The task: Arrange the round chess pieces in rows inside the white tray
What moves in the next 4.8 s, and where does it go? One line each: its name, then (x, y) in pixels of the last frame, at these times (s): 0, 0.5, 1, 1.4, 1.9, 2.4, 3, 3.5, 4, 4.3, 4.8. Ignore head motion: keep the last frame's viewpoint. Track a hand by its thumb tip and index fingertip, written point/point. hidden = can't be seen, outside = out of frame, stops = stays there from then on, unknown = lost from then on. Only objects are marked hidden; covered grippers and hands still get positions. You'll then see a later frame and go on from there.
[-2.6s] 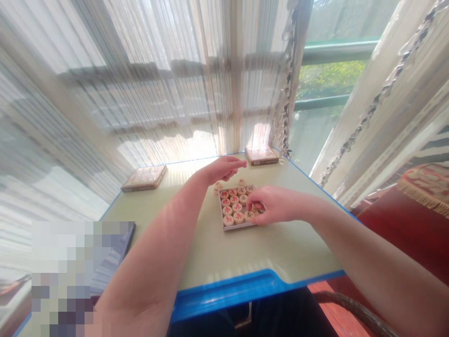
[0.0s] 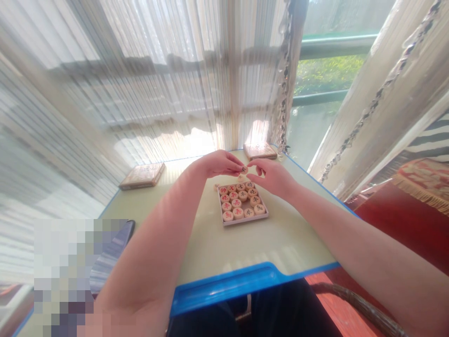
round wooden chess piece: (243, 170) (246, 174) (250, 187) (248, 200) (247, 203) stops
left hand: (244, 170)/(244, 168) (245, 173)/(246, 172) (235, 163)/(231, 164) (233, 165)/(229, 168) stops
right hand: (249, 175)/(248, 168) (248, 177)/(247, 172) (249, 193)/(247, 187) (251, 206)/(247, 201) (252, 206)/(249, 206) (251, 203)/(250, 206) (252, 211)/(250, 213) (249, 208)/(249, 210) (250, 212)/(249, 212) (248, 211)/(248, 210) (245, 202)/(246, 203)

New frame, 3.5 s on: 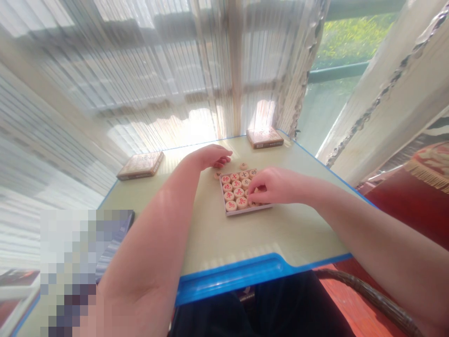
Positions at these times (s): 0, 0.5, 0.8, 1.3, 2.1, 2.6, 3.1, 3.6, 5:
round wooden chess piece: (217, 175) (217, 175) (217, 175) (217, 175) (217, 175) (217, 174) (223, 161) (249, 161) (252, 185)
left hand: (235, 154)/(231, 158) (234, 155)/(230, 158) (234, 155)/(231, 158) (234, 155)/(230, 158) (222, 165)/(215, 165) (225, 173)/(220, 170) (230, 167)/(227, 163) (250, 157)/(247, 158) (234, 154)/(227, 157)
right hand: (253, 198)/(253, 200) (255, 202)/(253, 202) (252, 201)/(253, 201) (249, 192)/(250, 193) (249, 186)/(247, 190) (251, 170)/(250, 173) (257, 161)/(252, 158) (256, 163)/(253, 159) (252, 194)/(246, 189)

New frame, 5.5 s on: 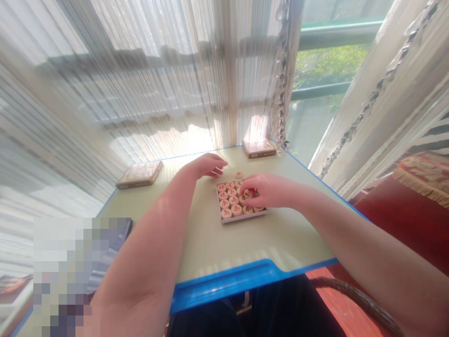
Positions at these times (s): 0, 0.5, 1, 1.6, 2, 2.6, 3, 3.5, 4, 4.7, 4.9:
round wooden chess piece: (239, 175) (239, 175) (235, 175) (248, 169) (250, 172) (257, 199) (255, 199) (254, 199) hidden hidden hidden
left hand: (229, 166)/(225, 166) (238, 168)/(243, 166) (237, 180)/(235, 175) (245, 173)/(248, 170) (246, 174)/(251, 168) (227, 165)/(228, 161) (228, 165)/(228, 162) (229, 160)/(227, 162) stops
right hand: (247, 203)/(242, 199) (248, 185)/(244, 184) (251, 180)/(248, 181) (253, 173)/(251, 167) (250, 175)/(248, 169) (255, 211)/(249, 204) (252, 213)/(248, 205) (251, 211)/(249, 206) (237, 200)/(234, 200) (233, 191)/(232, 193) (233, 191)/(234, 193)

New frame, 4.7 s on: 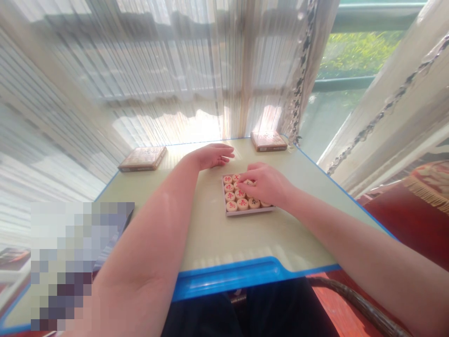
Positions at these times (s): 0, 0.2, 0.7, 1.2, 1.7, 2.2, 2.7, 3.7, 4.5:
left hand: (234, 151)/(234, 151) (234, 151)/(234, 151) (232, 150)/(233, 151) (232, 149)/(232, 150) (232, 148)/(232, 150) (231, 149)/(231, 150) (231, 152)/(231, 150) (227, 150)/(225, 150) (219, 161)/(221, 161)
right hand: (240, 183)/(239, 185) (240, 183)/(240, 185) (240, 180)/(241, 182) (240, 173)/(238, 175) (237, 175)/(239, 176) (252, 163)/(252, 165) (260, 157)/(256, 156) (256, 156)/(253, 161) (264, 150)/(260, 156)

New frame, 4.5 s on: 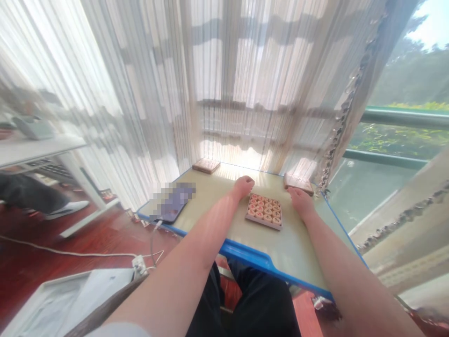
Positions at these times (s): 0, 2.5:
left hand: (252, 184)/(253, 184) (193, 162)/(194, 161)
right hand: (289, 188)/(285, 193) (214, 163)/(227, 163)

